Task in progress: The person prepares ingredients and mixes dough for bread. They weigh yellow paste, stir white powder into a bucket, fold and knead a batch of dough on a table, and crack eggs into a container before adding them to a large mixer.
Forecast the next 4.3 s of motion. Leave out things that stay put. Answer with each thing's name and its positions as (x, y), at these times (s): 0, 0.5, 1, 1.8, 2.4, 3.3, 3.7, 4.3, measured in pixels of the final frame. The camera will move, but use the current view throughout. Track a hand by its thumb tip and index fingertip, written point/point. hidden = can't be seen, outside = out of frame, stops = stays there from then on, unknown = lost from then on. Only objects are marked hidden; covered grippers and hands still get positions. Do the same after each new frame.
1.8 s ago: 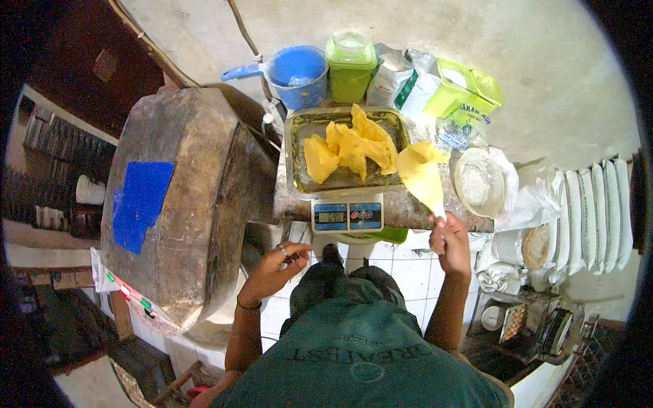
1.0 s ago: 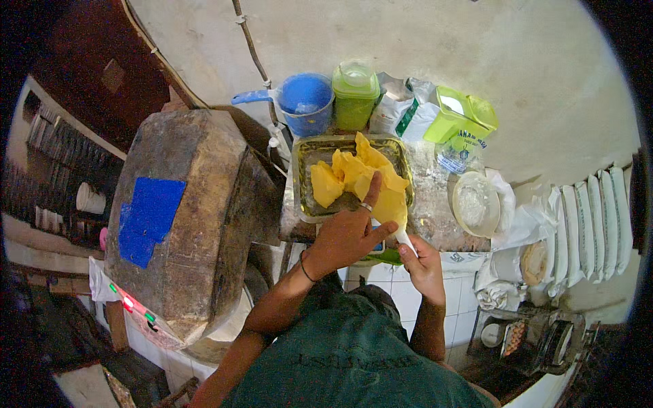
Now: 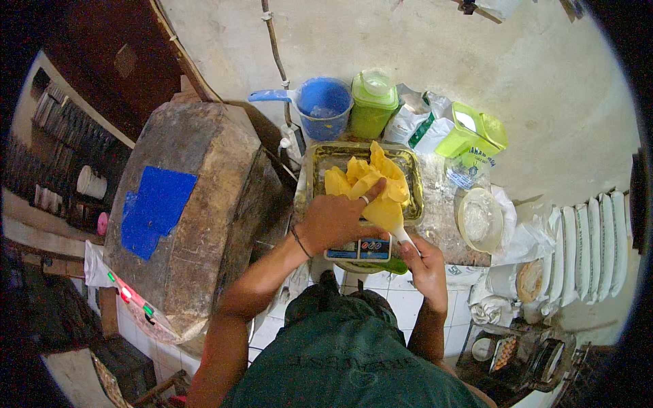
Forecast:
white plastic spatula: (389, 215) (425, 225) (391, 247) (387, 218) (398, 211) (454, 222) (451, 223) (442, 221)
left hand: (385, 237)/(377, 180) (375, 201)/(372, 171) (331, 190)/(361, 202) (345, 188)/(360, 191) (388, 178)/(351, 182) (334, 161)/(344, 140) (260, 240)/(267, 213) (278, 250)/(281, 221)
right hand: (404, 245)/(400, 241) (438, 259)/(430, 261) (411, 279)/(410, 273) (412, 250)/(413, 241) (424, 244)/(424, 236) (466, 259)/(465, 253) (465, 260)/(460, 253) (459, 259)/(455, 252)

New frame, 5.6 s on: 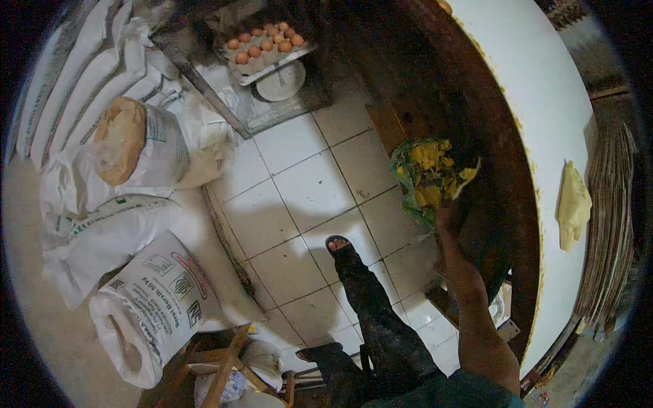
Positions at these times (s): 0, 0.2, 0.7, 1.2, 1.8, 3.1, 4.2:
white plastic spatula: (437, 189) (426, 191) (377, 219) outside outside hidden hidden
left hand: (321, 389)/(319, 386) (319, 380)/(317, 379) outside outside outside outside outside
right hand: (448, 196)/(449, 196) (429, 195)/(432, 200) (381, 244)/(383, 255) outside outside outside outside

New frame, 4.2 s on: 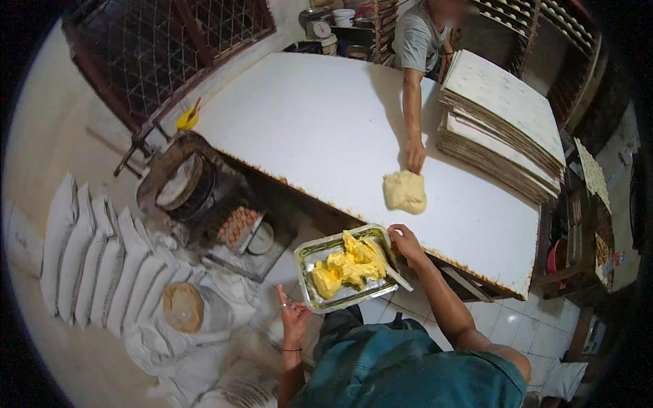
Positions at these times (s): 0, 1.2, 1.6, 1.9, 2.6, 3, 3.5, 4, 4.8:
metal tray of yellow paste: (346, 268) (466, 328) stops
left hand: (313, 310)/(280, 288) (549, 397)/(544, 389) unknown

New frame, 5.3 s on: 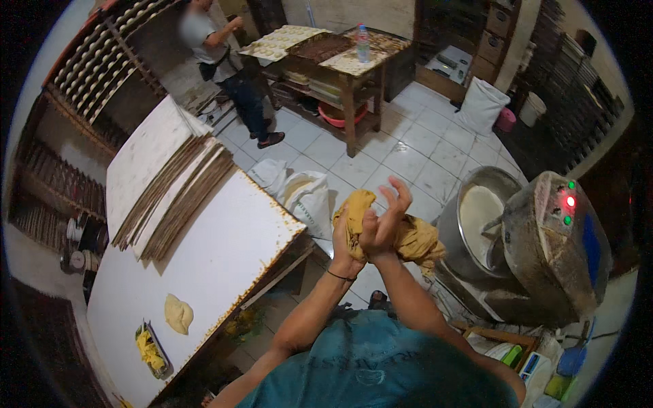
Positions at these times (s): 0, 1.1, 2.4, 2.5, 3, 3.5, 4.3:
yellow cloth: (393, 233) (249, 201) hidden hidden hidden hidden hidden
left hand: (345, 209)/(363, 202) (258, 217)/(256, 205) (368, 265)/(370, 256) (382, 255)/(381, 248) (434, 233)/(431, 230) (456, 222)/(452, 221) (452, 255)/(446, 251)
right hand: (375, 206)/(385, 181) (276, 219)/(250, 221) (428, 380)/(417, 380) (480, 384)/(482, 377) unknown

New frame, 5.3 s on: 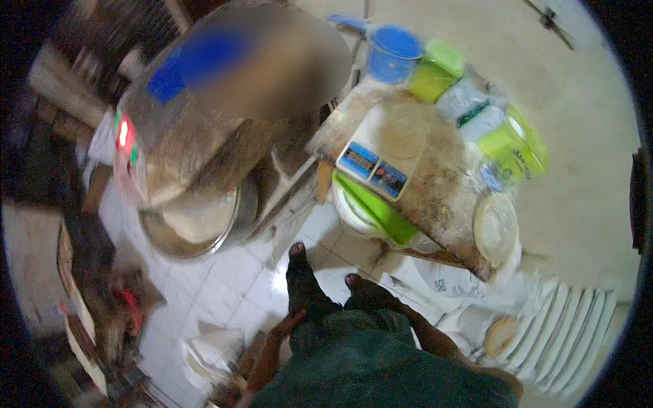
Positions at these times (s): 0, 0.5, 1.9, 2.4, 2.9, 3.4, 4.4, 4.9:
white plastic bucket: (346, 230) (346, 230) (320, 283) stops
round white bucket lid: hidden (347, 221) (328, 287) (366, 333) (482, 308) (488, 266) hidden hidden
left hand: (306, 311)/(296, 306) (338, 370)/(337, 367) (312, 297)/(301, 299) (333, 344)/(327, 335) (303, 378)/(298, 375) (327, 378)/(324, 374) (334, 381)/(339, 378) (361, 385)/(365, 383)
right hand: (393, 311)/(395, 305) (379, 268)/(382, 268) (349, 271)/(352, 269) (398, 319)/(395, 316) (503, 331)/(497, 324) (494, 304)/(488, 299) (332, 281)/(332, 276) (335, 277)/(335, 276)

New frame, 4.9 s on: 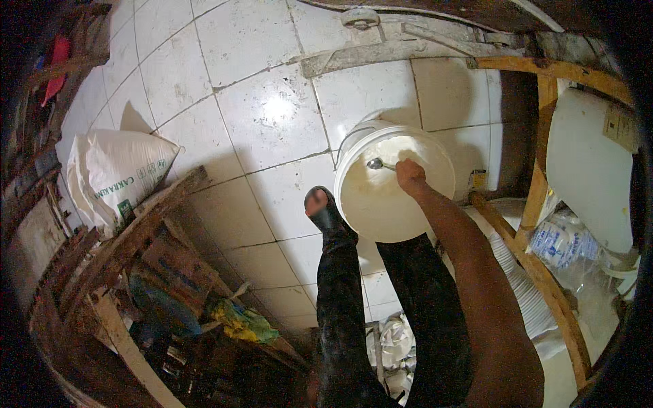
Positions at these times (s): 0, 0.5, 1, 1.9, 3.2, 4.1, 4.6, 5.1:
metal spoon: (384, 165) (401, 157) (384, 175) (431, 244) hidden hidden hidden hidden
left hand: (310, 348)/(314, 344) (344, 222)/(343, 217) (352, 222)/(348, 219) (259, 297)/(268, 294) unknown
right hand: (399, 171)/(401, 169) (410, 177)/(412, 176) (387, 197)/(391, 196) (442, 278)/(430, 273) unknown

